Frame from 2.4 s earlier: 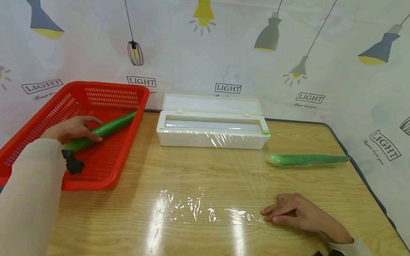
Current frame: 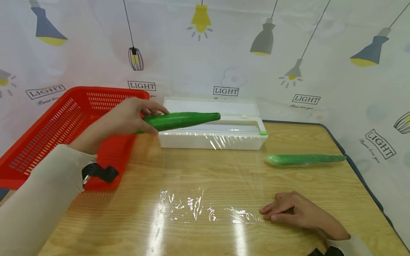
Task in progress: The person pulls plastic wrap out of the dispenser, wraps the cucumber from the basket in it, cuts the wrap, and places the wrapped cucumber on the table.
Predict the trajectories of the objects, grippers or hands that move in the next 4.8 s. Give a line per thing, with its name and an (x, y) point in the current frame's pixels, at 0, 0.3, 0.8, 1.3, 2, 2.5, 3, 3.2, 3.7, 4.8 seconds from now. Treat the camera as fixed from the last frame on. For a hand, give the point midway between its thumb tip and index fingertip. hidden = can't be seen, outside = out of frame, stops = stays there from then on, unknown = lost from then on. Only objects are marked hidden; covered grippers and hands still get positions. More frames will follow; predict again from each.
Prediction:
green cucumber: (174, 121) (198, 141) (220, 163) (226, 182) (223, 192) stops
left hand: (165, 124) (186, 143) (207, 162) (214, 179) (218, 190) (217, 190) (207, 185) (194, 186) (175, 213) (173, 212)

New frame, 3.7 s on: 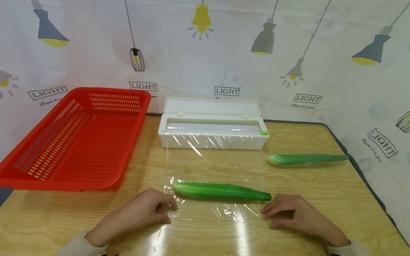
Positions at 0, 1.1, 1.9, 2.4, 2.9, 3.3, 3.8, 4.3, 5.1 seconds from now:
left hand: (177, 212) (175, 211) (174, 204) (180, 210) (178, 199) (180, 193) (182, 207) (182, 194) (183, 173)
right hand: (267, 216) (266, 219) (268, 217) (268, 218) (268, 214) (267, 208) (269, 207) (269, 204) (268, 187)

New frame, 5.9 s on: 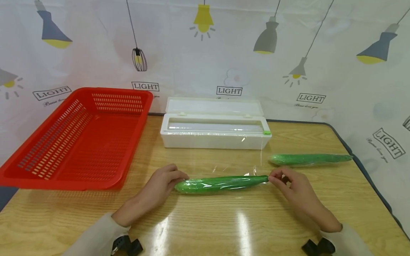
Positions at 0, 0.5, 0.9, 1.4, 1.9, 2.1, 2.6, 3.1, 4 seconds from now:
left hand: (187, 176) (187, 176) (186, 175) (186, 175) (185, 174) (186, 174) (186, 174) (190, 186) (187, 175)
right hand: (267, 177) (265, 177) (263, 177) (262, 181) (264, 185) (261, 189) (259, 186) (258, 184) (258, 172)

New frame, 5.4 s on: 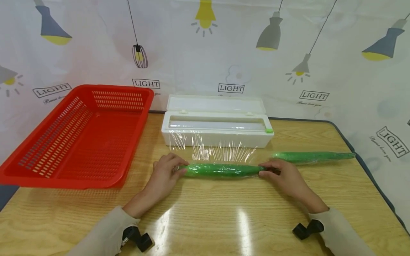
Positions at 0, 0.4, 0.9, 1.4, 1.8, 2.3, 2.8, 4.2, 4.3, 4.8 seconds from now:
green cucumber: (220, 171) (219, 169) (219, 165) (218, 161) (219, 157) (218, 154) (219, 153) stops
clear plastic wrap sheet: (218, 157) (218, 156) (218, 153) (218, 150) (218, 148) (218, 146) stops
left hand: (190, 167) (191, 167) (191, 162) (191, 159) (190, 155) (192, 153) (196, 151) stops
right hand: (257, 168) (257, 165) (258, 163) (256, 160) (256, 159) (255, 157) (255, 155) (260, 147) (263, 143) (260, 131)

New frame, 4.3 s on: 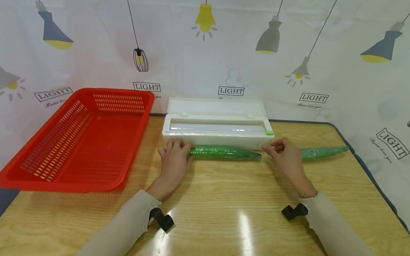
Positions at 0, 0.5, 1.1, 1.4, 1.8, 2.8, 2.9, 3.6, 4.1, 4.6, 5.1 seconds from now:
left hand: (195, 150) (196, 151) (196, 147) (206, 142) (238, 134) (266, 131) (266, 131) (266, 133) (265, 132) stops
right hand: (263, 145) (260, 133) stops

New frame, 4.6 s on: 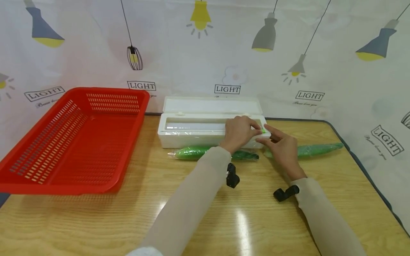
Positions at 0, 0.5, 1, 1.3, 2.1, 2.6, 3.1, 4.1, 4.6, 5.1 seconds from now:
small green slide cutter: (263, 131) (262, 131) (260, 131) (259, 131) (254, 132) (251, 131) (250, 131) (246, 131) (237, 131) (228, 130)
left hand: (260, 130) (259, 131) (257, 131) (255, 131) (252, 130) (249, 131) (247, 131) (244, 130) (236, 131) (228, 130)

